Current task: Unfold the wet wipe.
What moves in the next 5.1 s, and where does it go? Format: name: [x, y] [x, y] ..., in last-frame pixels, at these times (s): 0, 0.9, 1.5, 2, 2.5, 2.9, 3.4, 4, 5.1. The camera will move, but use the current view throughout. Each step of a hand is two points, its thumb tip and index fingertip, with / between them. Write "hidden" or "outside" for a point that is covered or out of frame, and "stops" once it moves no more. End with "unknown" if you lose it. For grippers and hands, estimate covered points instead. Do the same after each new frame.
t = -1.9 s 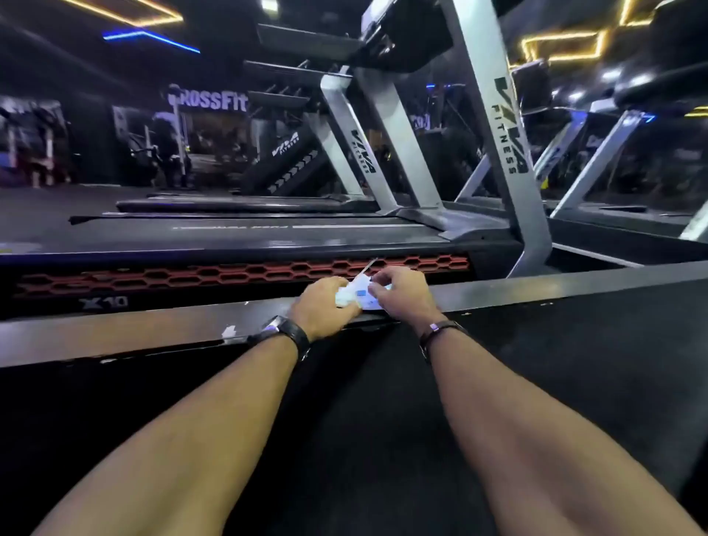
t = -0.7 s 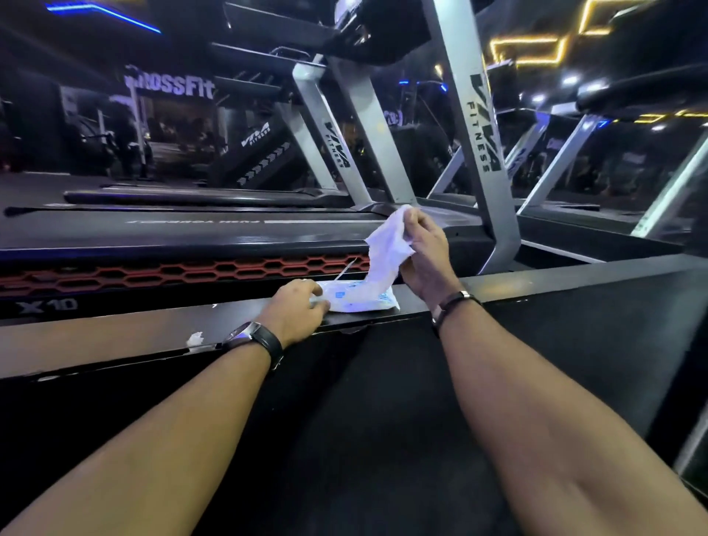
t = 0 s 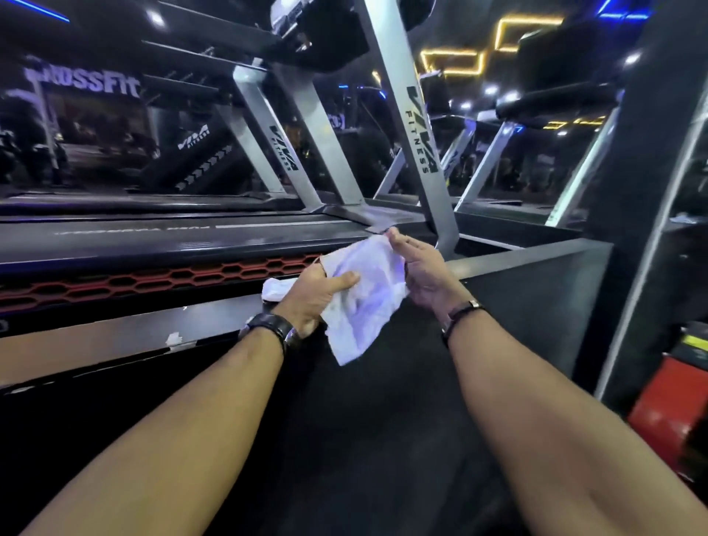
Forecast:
white wet wipe: [363, 294] [575, 344] outside outside outside outside outside outside outside
left hand: [363, 278]/[367, 263] [555, 316]/[544, 301] outside outside outside outside outside outside outside
right hand: [383, 233]/[374, 244] [626, 313]/[634, 308] outside outside outside outside outside outside outside

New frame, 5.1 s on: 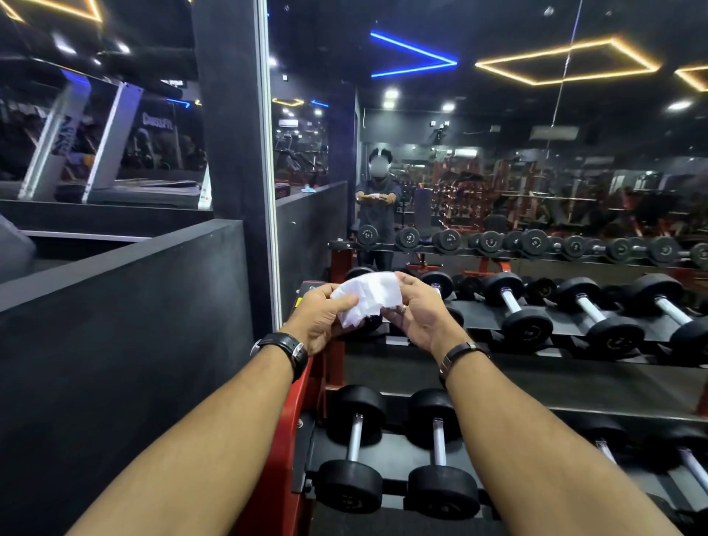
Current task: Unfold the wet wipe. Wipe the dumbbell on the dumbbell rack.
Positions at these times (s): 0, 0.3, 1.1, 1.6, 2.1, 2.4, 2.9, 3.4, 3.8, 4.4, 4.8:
white wet wipe: [368, 296] [353, 296] [347, 308] [366, 282] [374, 273] [372, 276] [364, 275] [356, 277] [355, 271] [370, 281] [358, 277]
left hand: [356, 301]/[356, 298] [349, 301]/[349, 291] [333, 309]/[339, 297] [362, 287]/[360, 283] [374, 284]/[372, 286] [372, 279]/[366, 284] [356, 278]/[358, 276] [346, 271]/[352, 271] [352, 274]/[349, 272] [347, 300]/[347, 296] [349, 305]/[349, 305]
right hand: [388, 283]/[383, 282] [364, 292]/[372, 287] [349, 315]/[350, 301] [373, 279]/[368, 281] [374, 282]/[374, 281] [369, 279]/[367, 280] [366, 278]/[361, 271] [362, 282]/[356, 276] [362, 265]/[359, 272] [372, 278]/[367, 277] [365, 279]/[357, 277]

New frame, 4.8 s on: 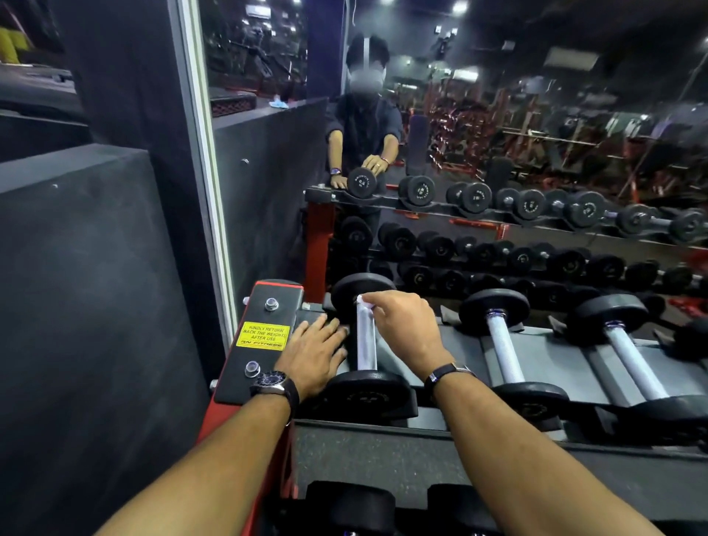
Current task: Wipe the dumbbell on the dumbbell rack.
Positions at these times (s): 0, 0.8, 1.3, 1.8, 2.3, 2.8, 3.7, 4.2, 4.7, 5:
white wet wipe: [363, 301] [355, 312] [357, 322] [358, 351] [355, 307] [358, 365] [373, 311] [375, 320] [377, 337] [379, 349]
right hand: [376, 307]/[361, 298] [371, 319]/[356, 311] [377, 328]/[362, 323] [377, 349]/[361, 350] [372, 311]/[354, 312] [378, 365]/[358, 366] [377, 317]/[369, 307] [377, 321]/[370, 315] [378, 342]/[372, 335] [376, 350]/[378, 356]

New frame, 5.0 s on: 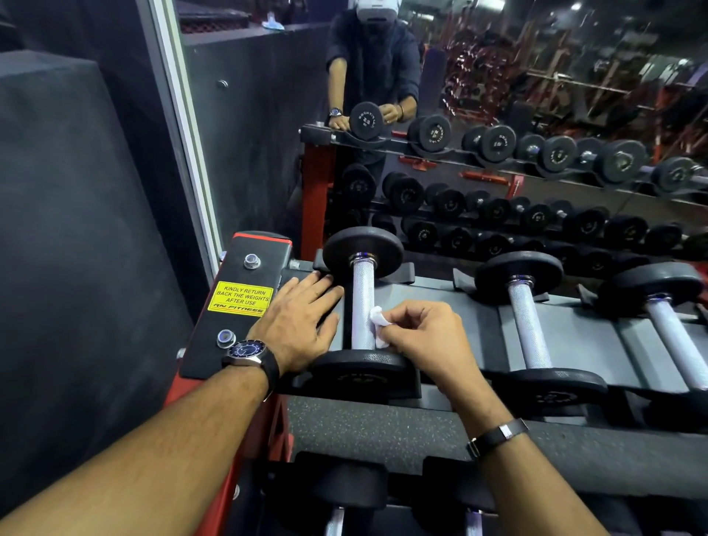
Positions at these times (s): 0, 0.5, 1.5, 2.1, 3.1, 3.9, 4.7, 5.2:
white wet wipe: [379, 322] [378, 326] [353, 302] [379, 316] [389, 294] hidden hidden [353, 323]
right hand: [376, 323]/[378, 330] [374, 338]/[377, 338] [370, 317]/[353, 302] [374, 330]/[355, 318] [412, 301]/[392, 300] [346, 292]/[349, 293] [348, 298]/[349, 301] [378, 306]/[343, 316]

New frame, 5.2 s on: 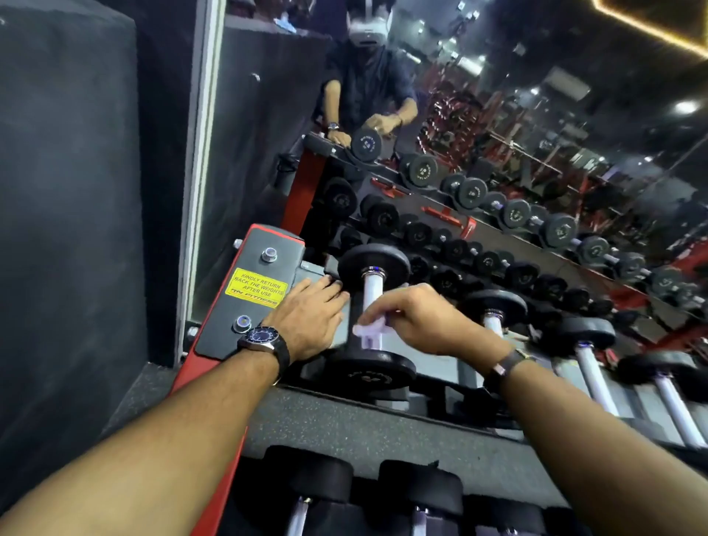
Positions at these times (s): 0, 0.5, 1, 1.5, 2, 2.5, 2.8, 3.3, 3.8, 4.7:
white wet wipe: [370, 327] [457, 316] [538, 341] [539, 351] [504, 332] [501, 329] [493, 346] [505, 361] [513, 378] [513, 383]
left hand: [336, 316]/[334, 305] [362, 306]/[373, 288] [469, 355]/[467, 323] [458, 360]/[460, 339] [462, 359]/[455, 341] [461, 351]/[457, 329] [460, 347]/[461, 322] [457, 350]/[459, 325] [459, 350]/[459, 326] [481, 358]/[462, 326]
right hand: [395, 316]/[362, 320] [463, 320]/[455, 307] [536, 345]/[529, 341] [536, 349]/[532, 353] [520, 343]/[501, 338] [520, 345]/[498, 331] [516, 352]/[495, 344] [526, 363]/[503, 357] [537, 376]/[512, 381] [529, 385]/[518, 384]

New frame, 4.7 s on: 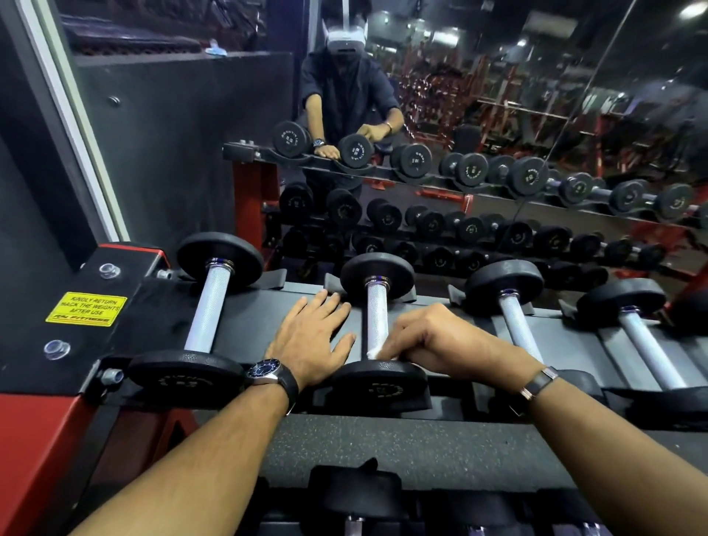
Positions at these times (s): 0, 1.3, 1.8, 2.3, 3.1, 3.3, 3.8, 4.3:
white wet wipe: [375, 354] [392, 314] [393, 339] [393, 295] [392, 324] [388, 306] [385, 311] [393, 315]
right hand: [398, 352]/[376, 354] [394, 322]/[388, 313] [392, 349]/[393, 346] [390, 302]/[387, 302] [392, 344]/[377, 331] [383, 328]/[374, 323] [385, 333]/[372, 327] [393, 334]/[377, 324]

